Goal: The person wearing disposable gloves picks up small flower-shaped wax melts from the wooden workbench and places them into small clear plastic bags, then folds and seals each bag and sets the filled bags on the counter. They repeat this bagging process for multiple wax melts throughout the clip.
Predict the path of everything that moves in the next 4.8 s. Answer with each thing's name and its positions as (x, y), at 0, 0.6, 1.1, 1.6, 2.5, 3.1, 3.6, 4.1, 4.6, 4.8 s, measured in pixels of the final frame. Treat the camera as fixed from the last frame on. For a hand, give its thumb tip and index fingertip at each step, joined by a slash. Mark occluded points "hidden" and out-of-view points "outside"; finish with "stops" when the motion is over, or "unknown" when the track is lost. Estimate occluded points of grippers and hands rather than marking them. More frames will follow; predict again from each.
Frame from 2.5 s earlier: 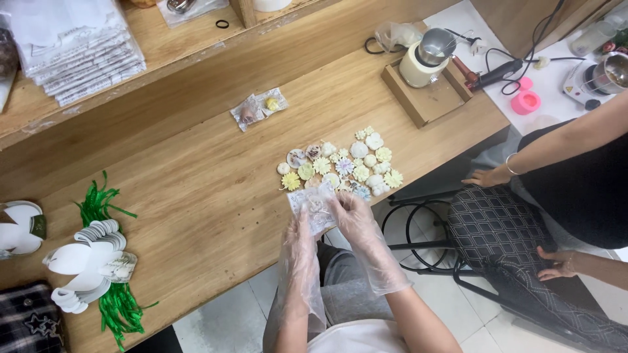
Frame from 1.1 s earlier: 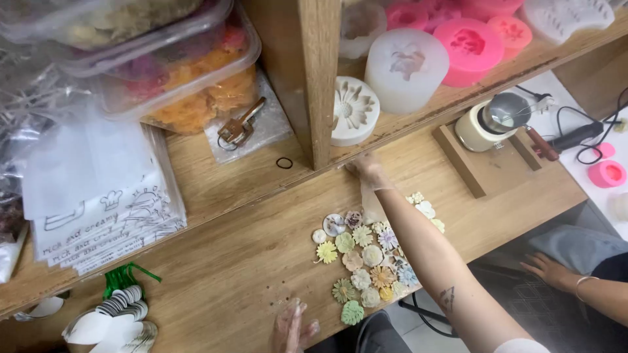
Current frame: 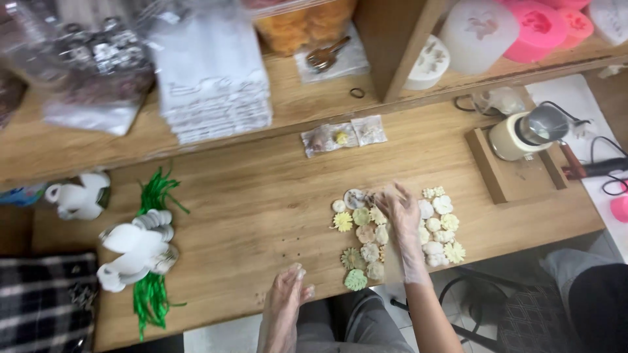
small printed plastic bag: hidden hidden hidden hidden (163, 82) (168, 76) (165, 75) (162, 73) (150, 90) (154, 90)
left hand: (297, 277)/(296, 270) (248, 321)/(246, 313) outside outside (189, 188)/(100, 144) (179, 184)/(115, 147) (180, 182)/(108, 141) (183, 183)/(110, 140) (191, 187)/(148, 140) (197, 188)/(164, 138)
right hand: (388, 194)/(395, 184) (365, 256)/(362, 248) (361, 279)/(356, 265) (489, 247)/(471, 240) (208, 121)/(202, 99) (214, 116)/(208, 93) (207, 117)/(222, 99) (204, 113)/(220, 96) (202, 118)/(210, 98) (198, 122)/(215, 103)

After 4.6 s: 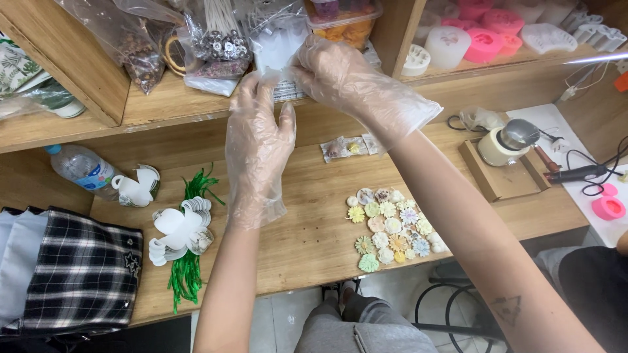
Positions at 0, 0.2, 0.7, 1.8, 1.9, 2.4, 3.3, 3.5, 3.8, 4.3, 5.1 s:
small printed plastic bag: (276, 51) (276, 53) (290, 67) (372, 189) (367, 189) (404, 232) (382, 226) (382, 228) (367, 227) (618, 208) (381, 188)
left hand: (286, 108)/(274, 72) (288, 111)/(279, 76) (291, 114)/(282, 81) (380, 198)/(384, 203) (377, 200)/(378, 207) (408, 234)/(402, 231) (376, 218)/(388, 218) (377, 220)/(389, 221) (361, 219)/(372, 213) (198, 245)/(172, 229) (390, 224)/(370, 182)
right hand: (294, 73)/(298, 65) (291, 76)/(299, 69) (315, 67)/(316, 53) (413, 217)/(411, 211) (418, 214)/(419, 205) (418, 234)/(423, 208) (418, 237)/(409, 219) (413, 239)/(403, 224) (396, 237)/(389, 225) (609, 212)/(606, 218) (395, 219)/(397, 203)

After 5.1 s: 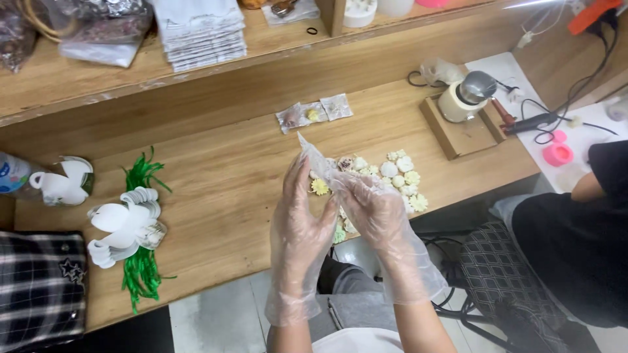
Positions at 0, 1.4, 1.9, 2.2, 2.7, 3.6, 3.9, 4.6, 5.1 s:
small printed plastic bag: (319, 162) (300, 175) (304, 178) (312, 181) (306, 196) (295, 214) (292, 218) (283, 219) (288, 217)
left hand: (333, 200)/(303, 159) (314, 179)/(262, 151) (318, 185)/(268, 160) (313, 189)/(276, 152) (299, 205)/(286, 169) (266, 203)/(278, 192) (266, 206)/(283, 196) (255, 211)/(270, 207) (262, 214)/(276, 205)
right hand: (338, 193)/(338, 176) (311, 200)/(318, 191) (322, 194)/(327, 188) (324, 193)/(335, 186) (323, 200)/(329, 199) (309, 211)/(318, 209) (301, 211)/(311, 196) (288, 239)/(293, 232) (291, 237)/(297, 227)

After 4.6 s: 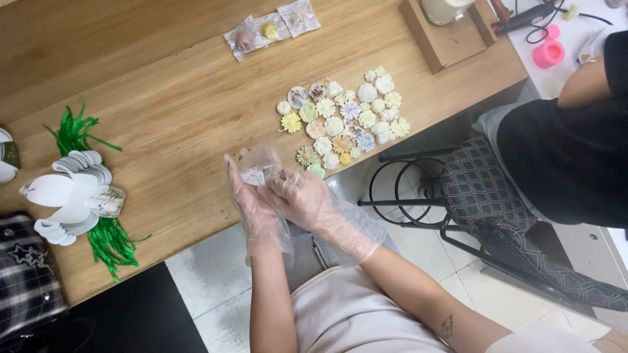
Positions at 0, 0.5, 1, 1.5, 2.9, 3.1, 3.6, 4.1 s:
small printed plastic bag: (258, 169) (264, 166) (250, 179) (249, 178) (259, 169) (259, 169) (258, 156) (265, 155)
white flower-shaped wax melt: (334, 89) (334, 89) (334, 89) (334, 89) (334, 67) (335, 69) stops
left hand: (226, 161)/(244, 152) (234, 164)/(251, 151) (214, 172)/(242, 152) (215, 171)/(240, 152) (225, 159)/(253, 142) (225, 159)/(252, 143) (224, 149)/(250, 132) (232, 145)/(258, 131)
right hand: (264, 194)/(269, 186) (268, 190)/(274, 178) (323, 144)/(322, 131) (329, 78)/(336, 78) (332, 67)/(336, 59) (330, 72)/(336, 68) (333, 73)/(339, 72) (330, 73)/(345, 77)

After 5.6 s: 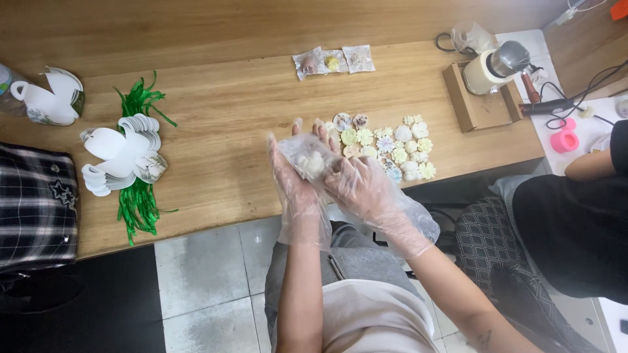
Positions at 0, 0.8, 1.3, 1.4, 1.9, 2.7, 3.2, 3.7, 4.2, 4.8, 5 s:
small printed plastic bag: (305, 157) (312, 143) (327, 139) (330, 137) (333, 144) (390, 150) (390, 146) (383, 153) (380, 162) stops
white flower-shaped wax melt: (312, 164) (314, 145) (327, 136) (330, 133) (332, 136) hidden hidden hidden hidden hidden hidden
left hand: (268, 137)/(297, 124) (274, 136)/(302, 107) (296, 135)/(321, 105) (300, 136)/(324, 106) (297, 126)/(331, 110) (386, 165)/(373, 108) (379, 140)/(385, 127) (364, 134)/(369, 128) (357, 143)/(360, 126) (362, 127)/(373, 146) (362, 127)/(374, 149)
right hand: (330, 188)/(329, 181) (330, 166)/(339, 153) (338, 157)/(345, 153) (340, 156)/(346, 152) (366, 162)/(386, 133) (404, 131)/(404, 127) (419, 126)/(419, 127) (405, 136)/(403, 123) (409, 152)/(409, 151) (405, 155)/(407, 163) (402, 155)/(406, 166)

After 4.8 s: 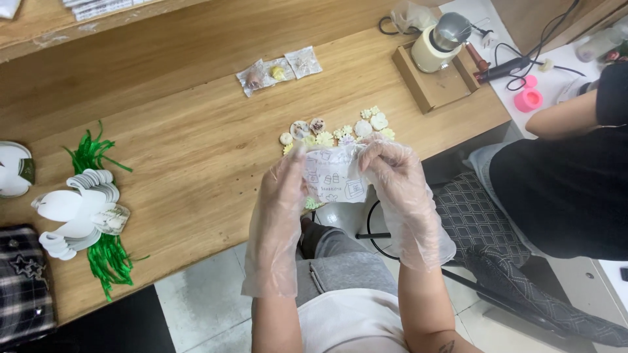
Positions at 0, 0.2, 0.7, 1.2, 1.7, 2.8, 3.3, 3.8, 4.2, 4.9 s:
small printed plastic bag: (335, 174) (334, 175) (304, 167) (319, 180) (328, 182) (294, 144) (311, 170) (324, 180) (325, 169) (326, 169)
white flower-shaped wax melt: hidden hidden hidden hidden hidden (310, 145) (318, 168) (333, 177) (332, 169) (330, 169)
left hand: (301, 150)/(322, 162) (302, 149)/(324, 166) (280, 159)/(291, 154) (294, 166)/(303, 161) (316, 172)/(317, 160) (284, 162)/(286, 146) (287, 165)/(297, 160) (310, 171)/(318, 170) (317, 170)/(323, 169) (318, 173)/(324, 172)
right hand: (359, 163)/(362, 172) (356, 164)/(360, 175) (391, 127)/(391, 122) (334, 167)/(335, 163) (337, 165)/(335, 159) (304, 175)/(303, 159) (332, 153)/(327, 154) (338, 154)/(341, 169) (340, 145)/(345, 155) (338, 149)/(342, 164)

